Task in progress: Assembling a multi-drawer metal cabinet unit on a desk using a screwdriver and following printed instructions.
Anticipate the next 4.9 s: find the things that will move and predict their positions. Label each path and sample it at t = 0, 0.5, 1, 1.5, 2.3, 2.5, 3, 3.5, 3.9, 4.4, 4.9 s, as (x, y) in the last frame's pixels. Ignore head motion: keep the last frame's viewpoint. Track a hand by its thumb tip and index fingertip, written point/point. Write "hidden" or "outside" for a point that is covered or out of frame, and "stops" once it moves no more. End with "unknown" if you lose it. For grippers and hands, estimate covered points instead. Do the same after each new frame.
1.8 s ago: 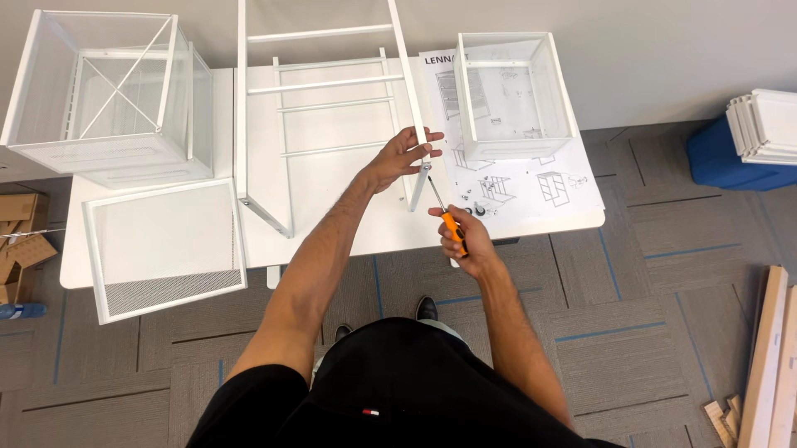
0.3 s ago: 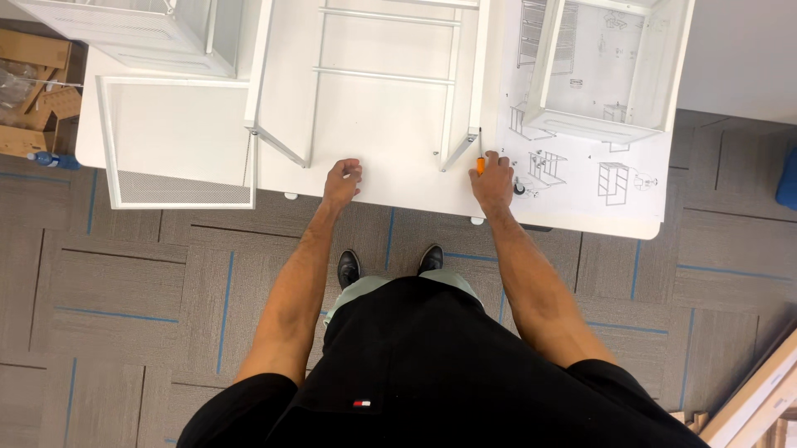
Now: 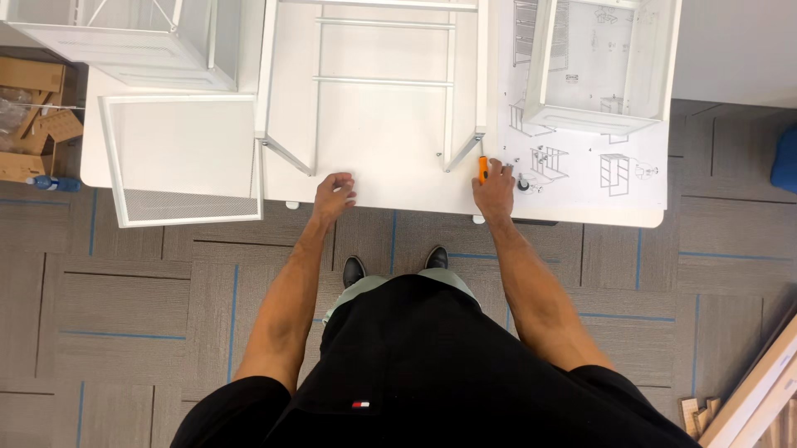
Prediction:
left hand: (350, 183)/(350, 175) (316, 200)/(320, 191) (313, 195)/(318, 190) (336, 198)/(339, 192) (326, 191)/(331, 186) (318, 193)/(324, 189) (275, 172)/(282, 170) (226, 72)/(252, 77) (253, 42)/(282, 54) (251, 50)/(278, 58) (244, 52)/(272, 61)
right hand: (474, 180)/(490, 161) (462, 203)/(477, 187) (425, 191)/(432, 176) (424, 188)/(428, 156) (463, 193)/(460, 186) (472, 185)/(468, 180) (474, 188)/(471, 179) (510, 104)/(500, 110) (470, 55)/(443, 83) (480, 71)/(465, 102) (489, 72)/(469, 111)

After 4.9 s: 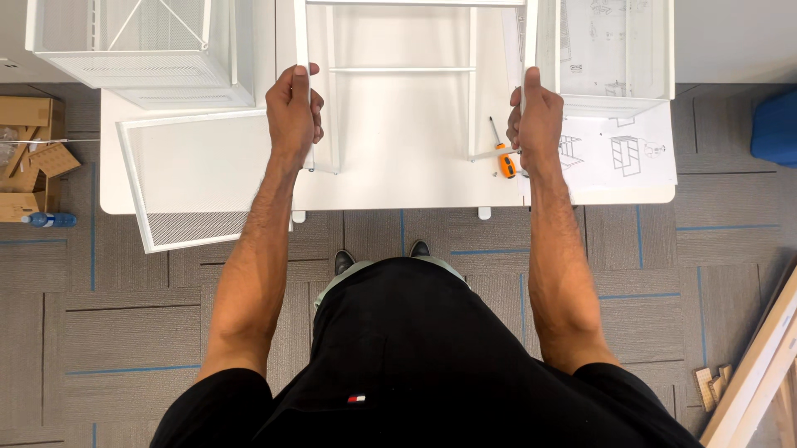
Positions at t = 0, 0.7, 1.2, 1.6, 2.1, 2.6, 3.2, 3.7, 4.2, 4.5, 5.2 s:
white metal cabinet frame: (410, 52) (409, 59) (410, 77) (417, 100) (408, 103) (417, 112) (406, 122) (419, 68) stops
left hand: (298, 69)/(320, 76) (301, 83)/(320, 89) (304, 121)/(322, 121) (312, 155)/(328, 148) (312, 163)/(328, 161) (311, 177)/(304, 141) (296, 191)/(296, 174) (318, 167)/(312, 150) (325, 160)/(320, 148) stops
right hand: (534, 70)/(515, 109) (535, 87)/(512, 125) (531, 126)/(509, 123) (535, 155)/(511, 144) (528, 153)/(518, 145) (526, 177)/(520, 165) (502, 199)/(500, 188) (494, 165)/(501, 156) (488, 163)/(493, 155) (491, 163)/(497, 153) (491, 159)/(494, 146)

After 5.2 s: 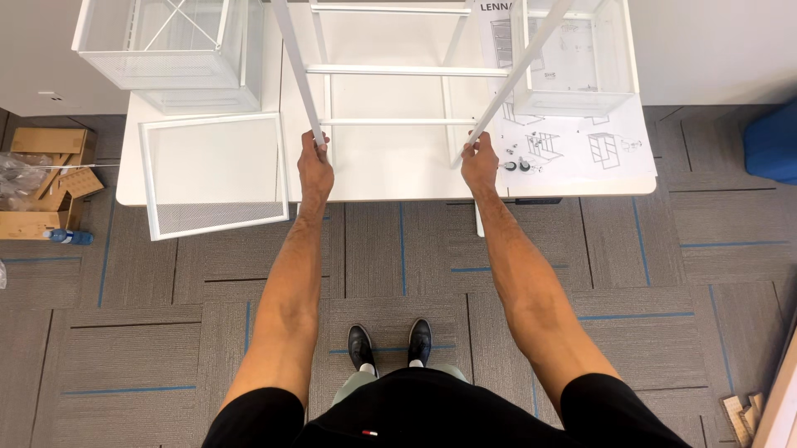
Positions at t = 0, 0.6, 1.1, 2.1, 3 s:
left hand: (321, 143)/(321, 133) (319, 135)/(314, 115) (319, 130)/(317, 120) (323, 130)/(307, 114) (328, 150)/(297, 121)
right hand: (469, 145)/(471, 135) (465, 135)/(469, 120) (465, 134)/(468, 125) (462, 130)/(475, 116) (443, 149)/(470, 121)

